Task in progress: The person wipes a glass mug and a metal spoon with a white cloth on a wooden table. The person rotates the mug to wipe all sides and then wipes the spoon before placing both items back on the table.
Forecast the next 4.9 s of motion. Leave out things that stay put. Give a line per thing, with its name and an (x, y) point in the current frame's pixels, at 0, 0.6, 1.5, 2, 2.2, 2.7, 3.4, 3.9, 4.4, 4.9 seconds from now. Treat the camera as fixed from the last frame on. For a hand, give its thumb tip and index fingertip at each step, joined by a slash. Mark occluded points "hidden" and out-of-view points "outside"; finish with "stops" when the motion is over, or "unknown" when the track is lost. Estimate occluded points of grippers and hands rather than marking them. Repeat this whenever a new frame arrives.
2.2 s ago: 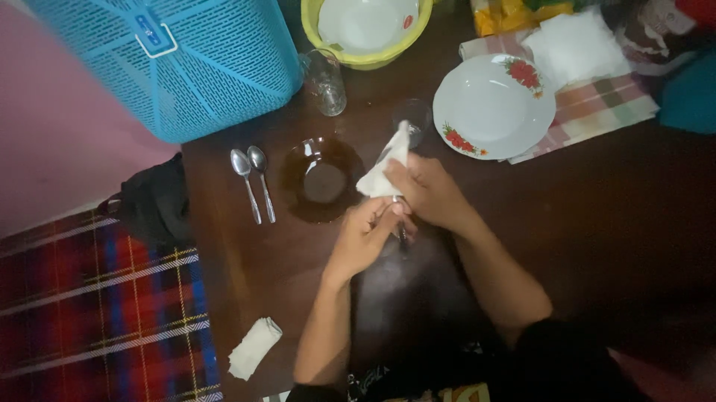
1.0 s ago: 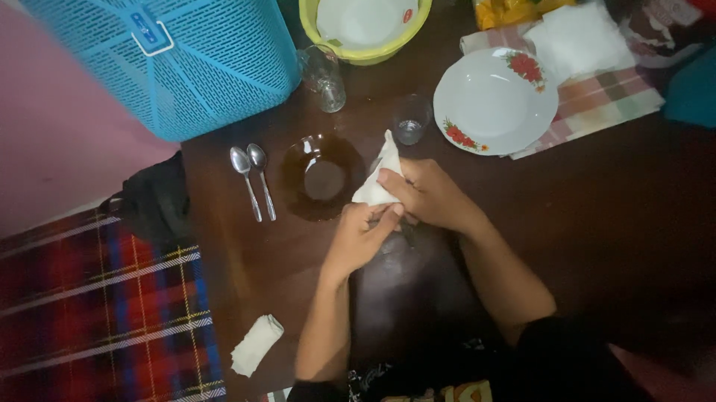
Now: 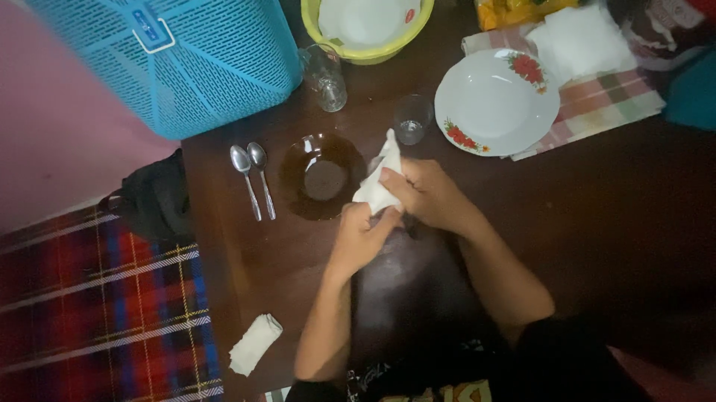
white wiping cloth: (380, 179) (377, 181) (376, 183) (372, 185) (377, 186) (377, 181) (378, 185) (373, 199) stops
metal spoon: (397, 210) hidden hidden hidden hidden (395, 212) (366, 193) (363, 194) (359, 195) (355, 196)
left hand: (398, 208)/(393, 226) (397, 207)/(406, 213) (398, 214)/(405, 216) (391, 212)/(395, 206) (401, 222)/(405, 214) (397, 218)/(400, 227) (389, 210)/(387, 212) (353, 197)/(358, 192) (349, 190)/(353, 183) (344, 194)/(353, 167)
right hand: (383, 171)/(400, 191) (379, 173)/(390, 186) (373, 173)/(386, 187) (368, 174)/(385, 190) (377, 179)/(392, 192) (379, 172)/(392, 189) (376, 175)/(392, 192) (374, 192)/(388, 195) (377, 192)/(391, 195) (386, 198)/(399, 193)

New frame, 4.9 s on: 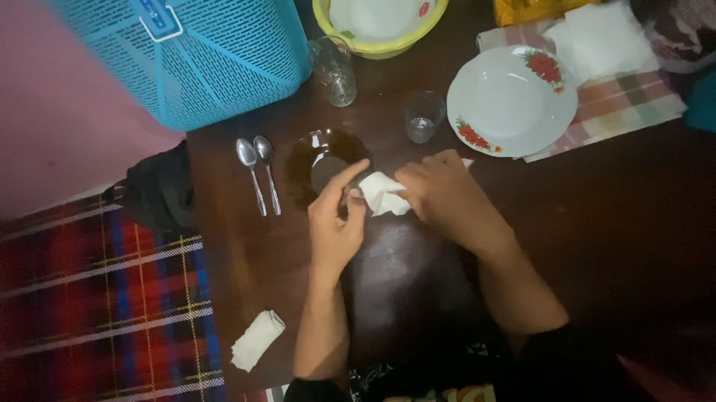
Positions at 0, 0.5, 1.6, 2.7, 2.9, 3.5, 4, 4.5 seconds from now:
white wiping cloth: (384, 194) (380, 198) (393, 193) (390, 193) (378, 203) (387, 194) (398, 192) (403, 190)
left hand: (352, 191)/(363, 164) (351, 198)/(361, 174) (346, 192)/(348, 189) (335, 187)/(336, 171) (355, 191)/(354, 175) (363, 195)/(357, 188) (342, 193)/(350, 188) (356, 195)/(368, 180)
right hand: (394, 197)/(408, 192) (390, 196)/(401, 194) (410, 192)/(415, 190) (411, 195)/(409, 190) (401, 205)/(400, 200) (409, 199)/(407, 194) (418, 195)/(418, 187) (419, 184)/(421, 185)

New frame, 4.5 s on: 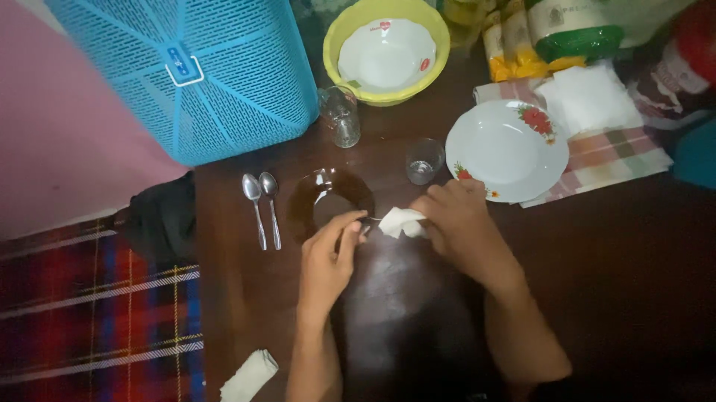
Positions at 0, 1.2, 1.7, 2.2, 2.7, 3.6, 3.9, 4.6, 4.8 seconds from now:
white wiping cloth: (402, 222) (397, 227) (406, 224) (413, 232) (430, 212) (386, 280) (396, 275) (405, 271) (397, 278)
metal spoon: (376, 220) (395, 217) (386, 223) (415, 220) (397, 267) (388, 264) (388, 273) (388, 294) (393, 286)
left hand: (357, 226)/(369, 212) (378, 247)/(381, 237) (368, 239)/(374, 233) (385, 256)/(379, 240) (395, 283)/(390, 280) (363, 302)/(374, 303) (368, 302)/(380, 310) (374, 303)/(388, 290) (383, 305)/(384, 288)
right hand: (417, 217)/(419, 218) (396, 219)/(402, 234) (405, 213)/(412, 224) (417, 210)/(415, 223) (436, 214)/(423, 205) (368, 294)/(381, 306) (388, 274)/(404, 284) (405, 260)/(417, 280) (397, 275)/(396, 284)

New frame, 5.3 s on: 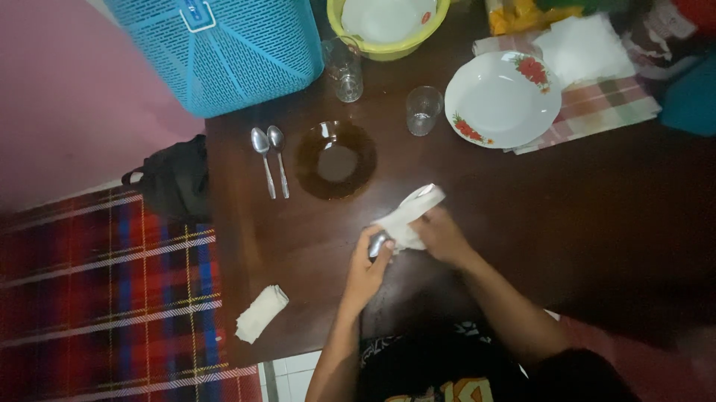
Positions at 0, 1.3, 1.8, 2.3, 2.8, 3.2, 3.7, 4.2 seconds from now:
white wiping cloth: (406, 218) (416, 219) (423, 218) (416, 222) (404, 233) (406, 232) (401, 243) (389, 246)
metal spoon: (396, 226) (391, 234) (394, 229) (387, 229) (378, 232) (380, 232) (376, 238) (370, 241)
left hand: (390, 242)/(386, 228) (385, 242)/(382, 228) (374, 239)/(372, 231) (366, 234)/(367, 227) (364, 233)/(367, 227) (366, 233)/(370, 227) (361, 237)/(369, 232) (358, 238)/(365, 233)
right hand: (408, 219)/(403, 220) (415, 217)/(423, 227) (428, 206)/(420, 206) (416, 207)/(412, 212) (400, 225)/(399, 232) (404, 225)/(404, 231) (412, 237)/(399, 229) (402, 239)/(396, 236)

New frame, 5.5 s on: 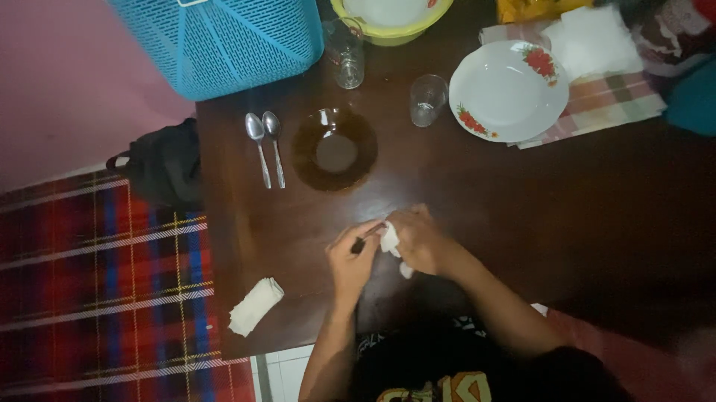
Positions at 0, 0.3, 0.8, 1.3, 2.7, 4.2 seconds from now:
white wiping cloth: (390, 240) (388, 241) (389, 241) (397, 236) (415, 232) (413, 209)
metal spoon: (377, 232) (374, 231) (374, 229) (378, 222) (328, 224) (413, 237)
left hand: (380, 229)/(380, 220) (376, 224)/(373, 218) (379, 226)/(374, 220) (361, 224)/(356, 221) (325, 217)/(335, 224) (413, 242)/(420, 251)
right hand: (391, 241)/(388, 235) (398, 243)/(387, 231) (387, 237)/(392, 240) (406, 232)/(406, 227) (413, 226)/(412, 225) (411, 207)/(407, 213)

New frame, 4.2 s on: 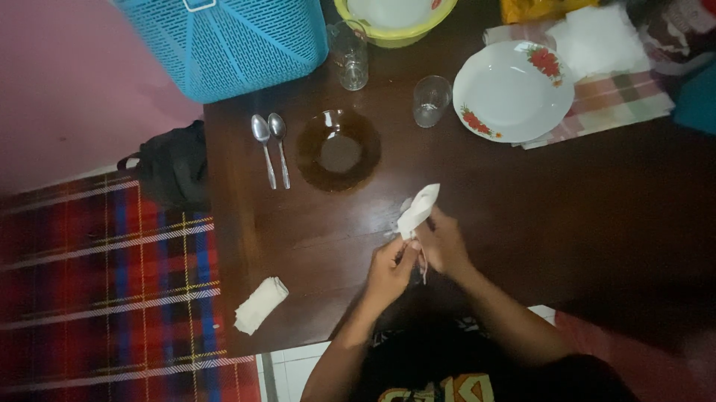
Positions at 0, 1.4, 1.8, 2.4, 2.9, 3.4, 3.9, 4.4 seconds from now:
white wiping cloth: (417, 211) (403, 210) (410, 205) (395, 226) (378, 224) (374, 231) stops
metal spoon: (416, 239) (406, 234) (410, 238) (398, 235) (392, 235) (382, 239) (391, 240) (396, 241)
left hand: (416, 244)/(424, 253) (410, 247)/(418, 253) (408, 255)/(418, 253) (397, 258)/(405, 268) (391, 262)/(399, 269) (386, 258)/(396, 271) (391, 263)/(403, 272) (397, 264)/(409, 271)
right hand: (415, 209)/(411, 215) (405, 208)/(401, 215) (415, 199)/(413, 199) (404, 220)/(403, 230) (390, 215)/(378, 214) (381, 229)/(383, 243) (395, 219)/(383, 222) (391, 222)/(391, 243)

